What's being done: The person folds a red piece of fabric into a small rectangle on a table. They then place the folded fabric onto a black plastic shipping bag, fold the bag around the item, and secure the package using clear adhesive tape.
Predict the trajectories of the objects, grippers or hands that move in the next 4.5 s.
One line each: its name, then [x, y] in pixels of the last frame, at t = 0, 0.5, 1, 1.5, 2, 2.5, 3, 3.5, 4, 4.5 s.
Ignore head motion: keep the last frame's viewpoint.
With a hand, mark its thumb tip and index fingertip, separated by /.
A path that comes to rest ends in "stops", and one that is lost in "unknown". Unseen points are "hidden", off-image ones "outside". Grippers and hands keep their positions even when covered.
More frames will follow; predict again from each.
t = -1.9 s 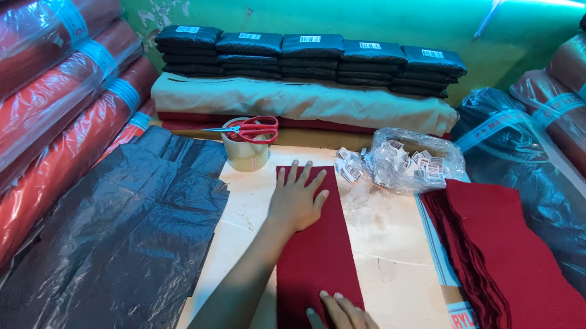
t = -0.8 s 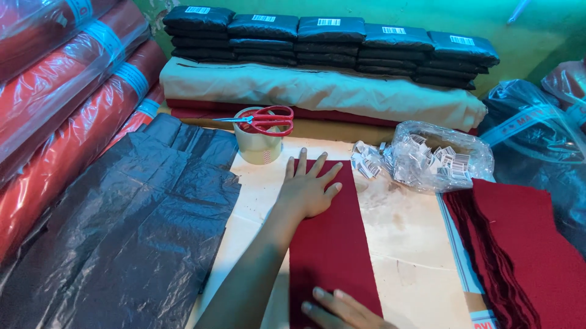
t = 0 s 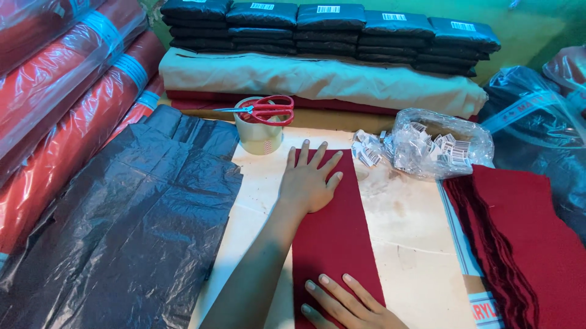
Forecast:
left hand: [342, 171]/[340, 150] [343, 172]/[341, 150] [343, 172]/[340, 150] [344, 171]/[340, 150] [342, 171]/[333, 146] [313, 167]/[315, 146] [315, 157]/[313, 149] [298, 196]/[311, 175] [287, 186]/[301, 169] [316, 200]/[318, 181]
right hand: [322, 327]/[302, 305] [311, 315]/[282, 292] outside/[297, 290] [326, 313]/[306, 289] [332, 319]/[313, 293] [325, 196]/[335, 173] [336, 188]/[348, 160] [363, 189]/[356, 178] [360, 195]/[351, 191] [349, 194]/[347, 175]

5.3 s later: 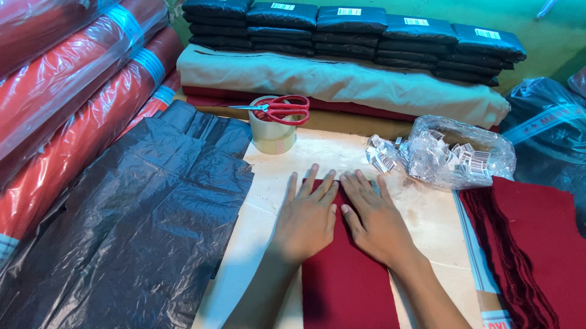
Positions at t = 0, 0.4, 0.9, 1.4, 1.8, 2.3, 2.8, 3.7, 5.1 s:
dark red fabric strip: [344, 254] [347, 256] [346, 256] [346, 256] [345, 249] [351, 247] [351, 248] [355, 253] [352, 264]
left hand: [335, 204]/[338, 184] [322, 200]/[321, 179] [326, 201]/[316, 176] [313, 195]/[306, 181] [313, 187]/[315, 167] [324, 207]/[317, 169] [330, 204]/[333, 187] [327, 197]/[337, 187] [347, 214]/[346, 202]
right hand: [341, 204]/[338, 181] [347, 204]/[353, 179] [370, 200]/[368, 175] [367, 200]/[372, 181] [370, 200]/[377, 176] [378, 197]/[377, 190] [373, 213]/[373, 198] [370, 205]/[375, 203] [357, 211]/[354, 201]

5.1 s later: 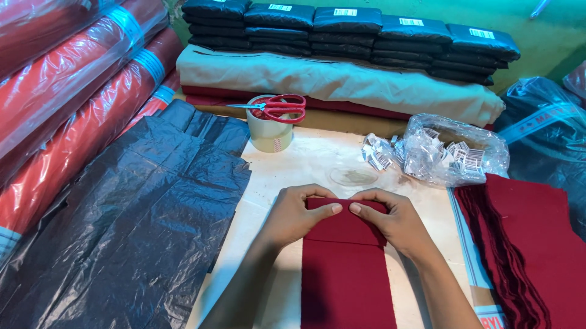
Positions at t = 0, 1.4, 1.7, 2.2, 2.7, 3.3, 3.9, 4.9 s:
dark red fabric strip: [344, 260] [342, 247] [345, 243] [343, 239] [346, 240] [346, 241] [346, 233] [354, 222]
left hand: [340, 211]/[340, 200] [326, 182]/[329, 183] [326, 187]/[326, 173] [330, 208]/[327, 185] [320, 194]/[321, 180] [314, 182]/[328, 182] [328, 191]/[327, 180] [349, 205]/[344, 192]
right hand: [350, 208]/[348, 199] [358, 203]/[355, 193] [366, 206]/[363, 189] [362, 219]/[359, 185] [374, 210]/[367, 198] [387, 197]/[367, 196] [370, 195]/[365, 183] [370, 199]/[374, 184]

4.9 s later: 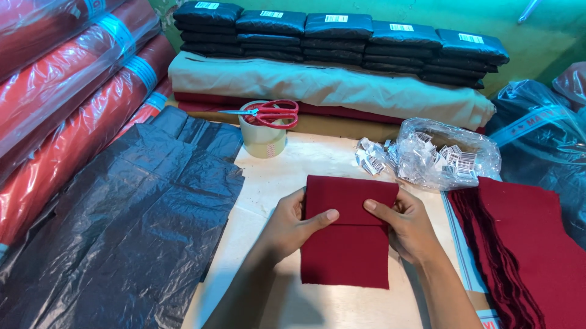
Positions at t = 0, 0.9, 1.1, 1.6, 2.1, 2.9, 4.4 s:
dark red fabric strip: [347, 229] [346, 223] [343, 226] [342, 215] [338, 216] [337, 227] [337, 224]
left hand: [341, 213]/[336, 199] [326, 210]/[322, 197] [327, 212]/[328, 192] [301, 188]/[314, 183] [317, 196]/[317, 189] [329, 205]/[323, 184] [299, 196]/[315, 186]
right hand: [363, 205]/[367, 190] [352, 213]/[355, 194] [357, 214]/[355, 198] [376, 204]/[368, 192] [384, 207]/[364, 184] [358, 211]/[353, 202] [381, 228]/[358, 215]

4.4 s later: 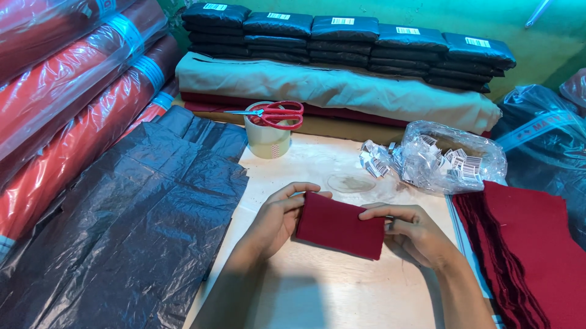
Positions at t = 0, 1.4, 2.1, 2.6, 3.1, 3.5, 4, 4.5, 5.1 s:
dark red fabric strip: [341, 226] [354, 230] [349, 255] [346, 245] [346, 231] [343, 233] [346, 240] [342, 262] [346, 249]
left hand: [303, 196]/[319, 187] [326, 229]/[336, 204] [325, 256]/[317, 264] [327, 213]/[326, 194] [329, 205]/[325, 190] [316, 232]/[309, 214] [318, 254]/[312, 247] [314, 291]/[297, 269] [333, 218]/[330, 204]
right hand: [384, 230]/[362, 217] [401, 234]/[389, 216] [376, 204]/[377, 204] [374, 217]/[375, 211] [369, 210]/[366, 192] [370, 218]/[374, 201] [369, 233]/[376, 215] [377, 294]/[371, 271] [370, 220]/[372, 187]

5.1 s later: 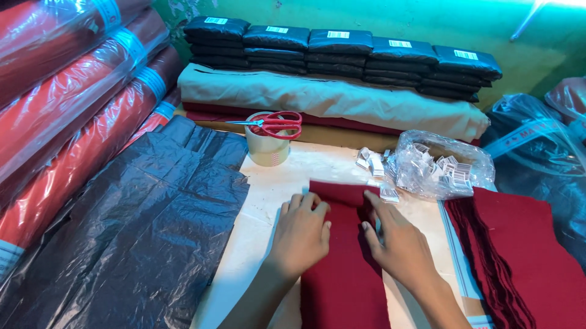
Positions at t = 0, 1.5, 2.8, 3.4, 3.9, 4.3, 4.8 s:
left hand: [330, 224]/[327, 210] [320, 208]/[330, 197] [322, 205]/[329, 193] [331, 191]/[332, 185] [330, 188]/[329, 177] [320, 209]/[328, 205] [308, 209]/[320, 205]
right hand: [365, 225]/[367, 194] [379, 205]/[367, 198] [381, 206]/[365, 191] [369, 199]/[372, 189] [370, 208]/[373, 203] [372, 217]/[366, 212] [376, 224]/[366, 222]

